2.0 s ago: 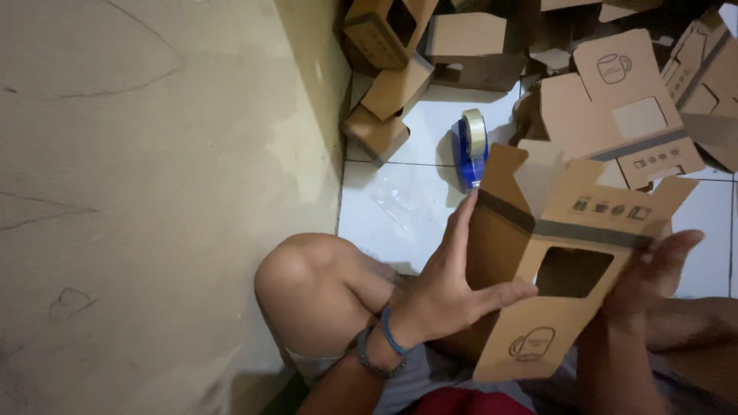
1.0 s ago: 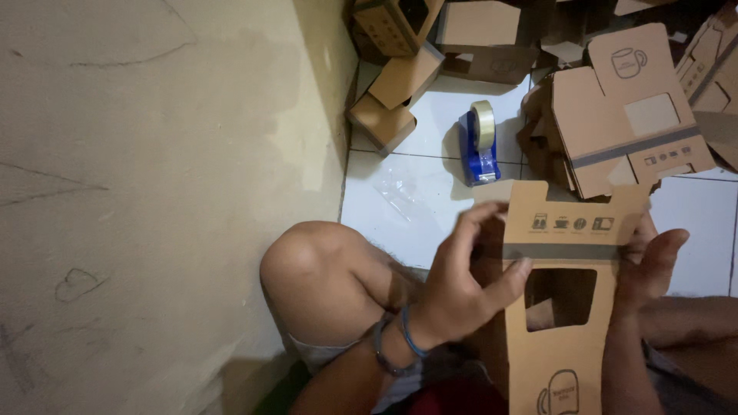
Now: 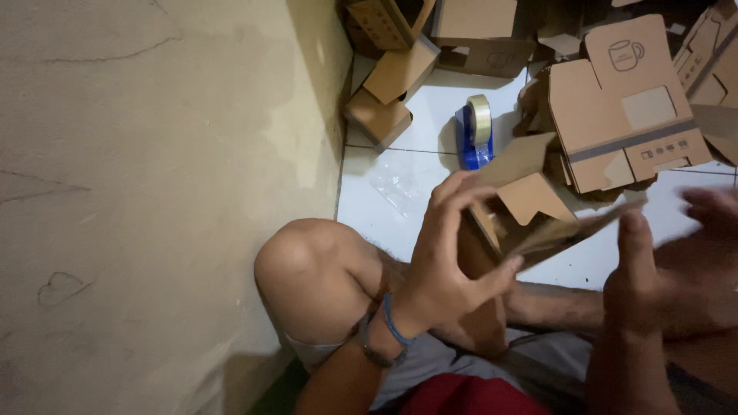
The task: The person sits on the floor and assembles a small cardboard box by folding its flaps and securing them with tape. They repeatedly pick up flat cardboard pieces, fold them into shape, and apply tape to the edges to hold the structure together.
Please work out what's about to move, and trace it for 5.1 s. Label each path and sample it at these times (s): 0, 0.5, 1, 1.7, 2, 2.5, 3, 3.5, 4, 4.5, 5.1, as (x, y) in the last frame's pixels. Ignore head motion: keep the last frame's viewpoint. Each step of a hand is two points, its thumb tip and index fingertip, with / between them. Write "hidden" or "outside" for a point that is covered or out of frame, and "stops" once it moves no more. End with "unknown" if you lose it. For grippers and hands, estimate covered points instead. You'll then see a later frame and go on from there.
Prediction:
brown cardboard mug box with window: (525, 225) (532, 254) (511, 226) (579, 161) (455, 193) (490, 207) (506, 186) (484, 207) (411, 158) (377, 159) (384, 170)
left hand: (518, 268)/(495, 204) (549, 318)/(516, 206) (534, 284)/(506, 204) (513, 248)/(510, 221) (474, 226)/(475, 213) (530, 273)/(520, 270) (509, 258)/(511, 230) (505, 275)/(510, 243) (443, 210)/(436, 179) (408, 205)/(397, 177) (416, 215)/(410, 189)
right hand: (642, 223)/(687, 214) (574, 255)/(573, 231) (541, 283)/(525, 262) (605, 213)/(609, 229) (556, 276)/(530, 258) (544, 236)/(532, 204) (531, 235)/(553, 170) (538, 239)/(529, 186) (711, 184)/(712, 202) (510, 166)/(507, 164) (491, 152)/(486, 157)

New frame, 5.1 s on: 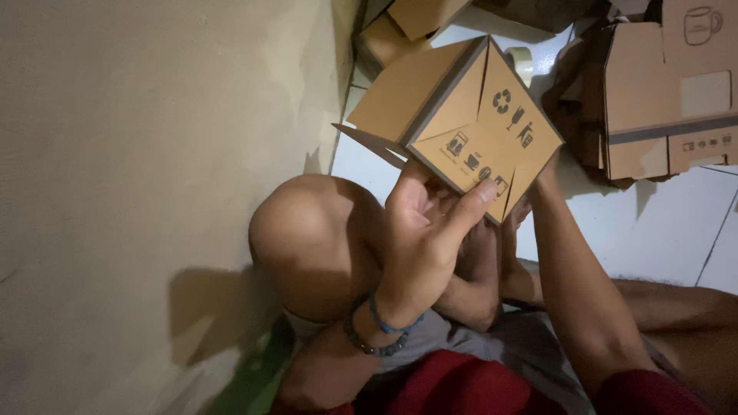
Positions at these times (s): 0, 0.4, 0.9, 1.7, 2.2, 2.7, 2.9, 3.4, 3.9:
brown cardboard mug box with window: (452, 124) (456, 124) (462, 125) (472, 129) (509, 155) (513, 153) (509, 143) (506, 137) (556, 183)
left hand: (490, 193)/(480, 156) (492, 193)/(481, 156) (497, 194)/(482, 154) (495, 200)/(475, 152) (525, 201)/(511, 161) (550, 217)/(542, 188) (561, 225)/(557, 196) (566, 227)/(536, 227) (563, 217)/(553, 196)
right hand: (530, 115)/(522, 120) (534, 137)/(512, 143) (523, 157)/(518, 150) (485, 154)/(486, 143) (597, 194)/(611, 176) (588, 215)/(610, 185) (586, 207)/(612, 186) (559, 201)/(603, 170) (581, 244)/(672, 132)

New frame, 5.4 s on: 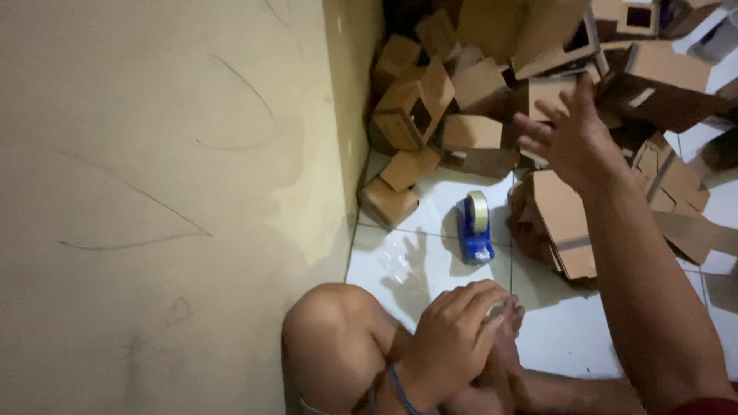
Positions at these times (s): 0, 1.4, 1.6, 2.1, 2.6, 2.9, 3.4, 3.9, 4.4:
brown cardboard mug box with window: (567, 219) (701, 183) (560, 281) (550, 271) (571, 292) (533, 278) (546, 283) (535, 290) (533, 286)
left hand: (501, 319)/(508, 303) (505, 317)/(519, 301) (427, 258)/(482, 259) (528, 333)/(522, 290) (536, 364)/(495, 255) (510, 304)/(503, 265) (526, 337)/(473, 244) (493, 291)/(470, 264) (487, 285)/(462, 255)
right hand: (578, 98)/(550, 109) (692, 240)/(703, 205) (640, 302)/(617, 275) (556, 316)/(594, 232) (561, 331)/(566, 262) (523, 309)/(588, 233) (584, 320)/(576, 298) (607, 305)/(589, 309) (610, 297)/(586, 292)

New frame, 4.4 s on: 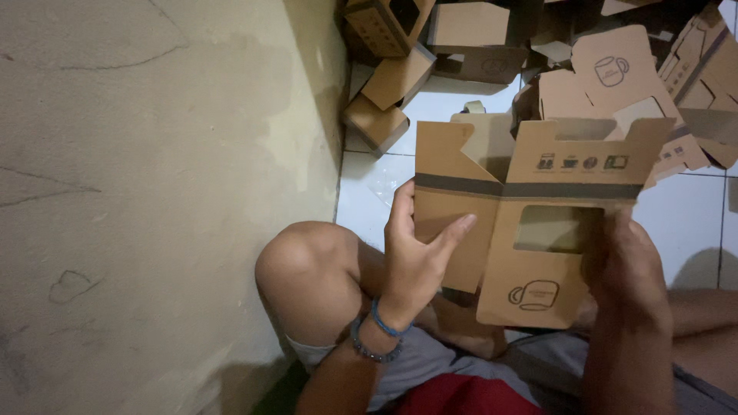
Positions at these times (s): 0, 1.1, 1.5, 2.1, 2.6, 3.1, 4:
brown cardboard mug box with window: (530, 213) (522, 215) (519, 218) (561, 242) (572, 270) (568, 286) (531, 237)
left hand: (470, 222)/(443, 188) (484, 230)/(422, 179) (477, 226)/(423, 185) (530, 280)/(486, 173) (539, 274)/(500, 191) (523, 257)/(508, 242) (517, 244)/(461, 183)
right hand: (621, 220)/(593, 214) (601, 224)/(581, 211) (597, 220)/(580, 207) (647, 233)/(619, 202) (692, 245)/(617, 204) (682, 256)/(599, 222) (647, 243)/(690, 211)

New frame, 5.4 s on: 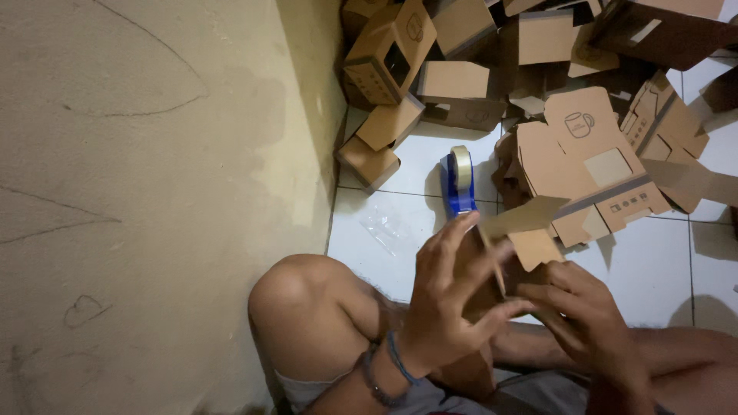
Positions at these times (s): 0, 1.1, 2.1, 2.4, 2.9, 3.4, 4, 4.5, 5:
brown cardboard mug box with window: (513, 259) (516, 248) (458, 222) (446, 230) (462, 240) (469, 239) (485, 240) (482, 248) (473, 265)
left hand: (524, 310)/(502, 253) (496, 285)/(503, 277) (476, 264)/(470, 240) (472, 272)/(468, 255) (469, 262)/(462, 266) (488, 287)/(484, 256) (508, 309)/(503, 282) (508, 317)/(506, 289) (515, 346)/(523, 319)
right hand: (527, 312)/(519, 300) (555, 288)/(558, 285) (495, 286)/(503, 265) (579, 271)/(558, 285) (528, 294)/(503, 247) (507, 280)/(499, 248) (510, 266)/(529, 242) (518, 286)/(523, 236) (532, 310)/(506, 269)

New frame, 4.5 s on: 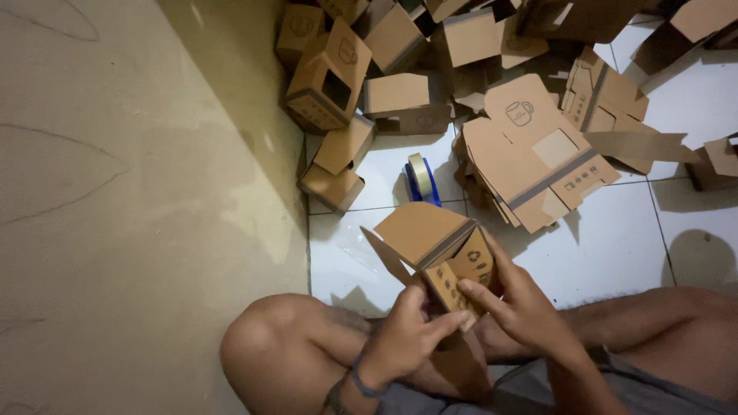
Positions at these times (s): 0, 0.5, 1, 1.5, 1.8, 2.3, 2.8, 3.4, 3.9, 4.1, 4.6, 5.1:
brown cardboard mug box with window: (432, 256) (426, 275) (427, 272) (410, 268) (366, 248) (341, 247) (341, 245) (338, 242) (344, 246) (345, 249) (360, 247) (359, 249)
left hand: (466, 320)/(463, 291) (471, 350)/(478, 320) (455, 335)/(463, 305) (439, 329)/(443, 304) (406, 294)/(405, 272) (393, 286)/(398, 279) (384, 285)/(385, 265) (381, 283)/(361, 248) (371, 278)/(351, 245) (367, 279)/(350, 246) (384, 276)/(365, 245) (397, 280)/(399, 271)
right hand: (470, 287)/(470, 236) (489, 308)/(463, 269) (485, 306)/(462, 254) (480, 286)/(450, 248) (430, 232)/(440, 213) (428, 213)/(427, 215) (439, 223)/(440, 227) (445, 231)/(440, 232) (441, 235)/(433, 239) (438, 236)/(428, 238) (469, 235)/(468, 227) (446, 270)/(450, 244)

